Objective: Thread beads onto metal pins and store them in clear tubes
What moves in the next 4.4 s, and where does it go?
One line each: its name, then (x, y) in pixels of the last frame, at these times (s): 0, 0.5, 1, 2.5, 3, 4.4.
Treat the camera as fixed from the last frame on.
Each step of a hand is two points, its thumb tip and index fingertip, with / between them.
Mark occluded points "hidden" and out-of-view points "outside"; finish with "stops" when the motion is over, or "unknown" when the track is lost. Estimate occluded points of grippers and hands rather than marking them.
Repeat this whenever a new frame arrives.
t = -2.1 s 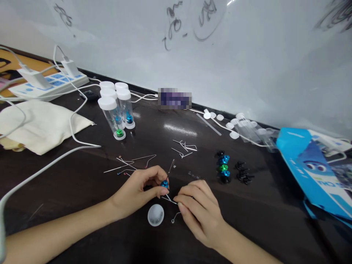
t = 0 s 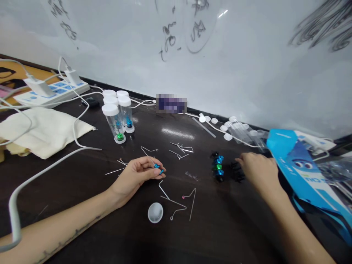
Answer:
metal pin with blue bead: (157, 167) (157, 172) (157, 171) (168, 164) stops
small black base piece: hidden (206, 159) (172, 184) (177, 169) stops
left hand: (162, 171)/(162, 165) (163, 178)/(161, 171) (162, 177)/(161, 170) (173, 171)/(171, 164) stops
right hand: (239, 159)/(245, 165) (212, 161)/(210, 162) (178, 183)/(173, 185) (182, 171)/(178, 166) (179, 173)/(178, 168) (178, 175)/(176, 171)

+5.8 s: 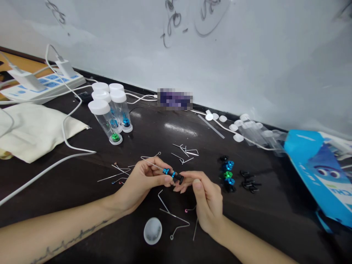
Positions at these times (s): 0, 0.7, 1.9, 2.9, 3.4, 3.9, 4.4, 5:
right hand: (195, 180)/(181, 175) (179, 185)/(182, 179) (196, 177)/(182, 177) (179, 183)/(178, 184) (194, 177)/(180, 175) (195, 178)/(179, 177) stops

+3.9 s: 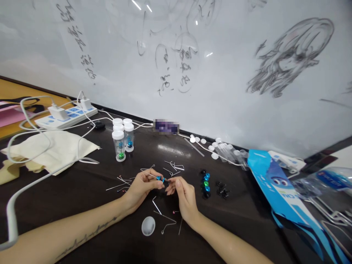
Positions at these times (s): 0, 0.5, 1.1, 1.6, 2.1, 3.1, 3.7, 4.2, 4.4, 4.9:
right hand: (178, 180)/(168, 182) (179, 180)/(169, 181) (178, 181)/(168, 182) (177, 181)/(168, 182) (177, 181)/(168, 180) (177, 181)/(168, 179) (178, 181)/(169, 179) (177, 181)/(169, 179) (177, 180)/(169, 179) (196, 158)/(198, 152)

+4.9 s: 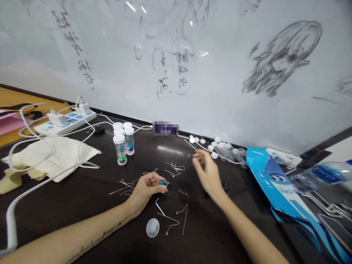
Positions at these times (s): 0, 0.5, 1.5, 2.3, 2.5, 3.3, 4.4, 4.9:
metal pin with blue bead: (163, 183) (166, 189) (166, 190) (166, 189) (165, 188) (162, 185) (164, 186) (164, 188)
small black base piece: (170, 186) (174, 193) (173, 194) (173, 194) (173, 193) (172, 187) (171, 191) (171, 192)
left hand: (167, 188)/(164, 181) (171, 197)/(167, 189) (171, 196)/(167, 189) (171, 197)/(166, 190) (170, 196)/(166, 189) (168, 191)/(164, 184) (169, 192)/(165, 187) (169, 194)/(164, 189)
right hand: (197, 159)/(198, 153) (225, 149)/(228, 151) (145, 152)/(145, 140) (208, 150)/(209, 146) (203, 150)/(203, 146) (178, 184)/(174, 180) (173, 193)/(172, 195) (172, 194)/(172, 197)

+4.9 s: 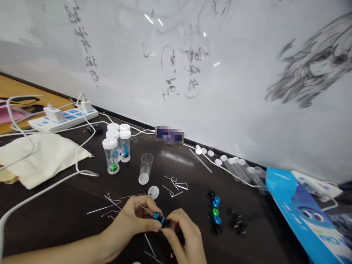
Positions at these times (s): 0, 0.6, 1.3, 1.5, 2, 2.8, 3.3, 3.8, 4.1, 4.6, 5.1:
right hand: (167, 227)/(166, 231) (171, 224)/(168, 237) (168, 225)/(166, 222) (167, 226)/(166, 229) (166, 225)/(165, 224) (166, 227)/(167, 231) (169, 226)/(168, 243) (167, 223)/(165, 222) (169, 222)/(167, 233) (168, 223)/(166, 229) (166, 223)/(165, 221)

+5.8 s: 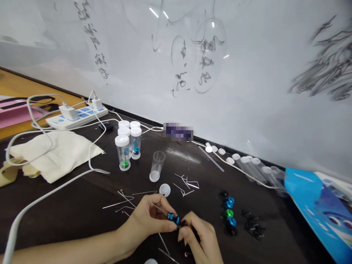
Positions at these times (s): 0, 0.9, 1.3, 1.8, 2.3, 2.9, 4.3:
left hand: (180, 230)/(172, 217) (178, 226)/(172, 213) (178, 229)/(171, 216) (178, 228)/(172, 216) (178, 229)/(172, 216) (177, 228)/(172, 216) (176, 221)/(172, 212)
right hand: (181, 225)/(182, 239) (183, 223)/(179, 226) (183, 222)/(180, 233) (180, 224)/(181, 226) (179, 225)/(181, 228) (179, 225)/(181, 227) (184, 223)/(182, 221)

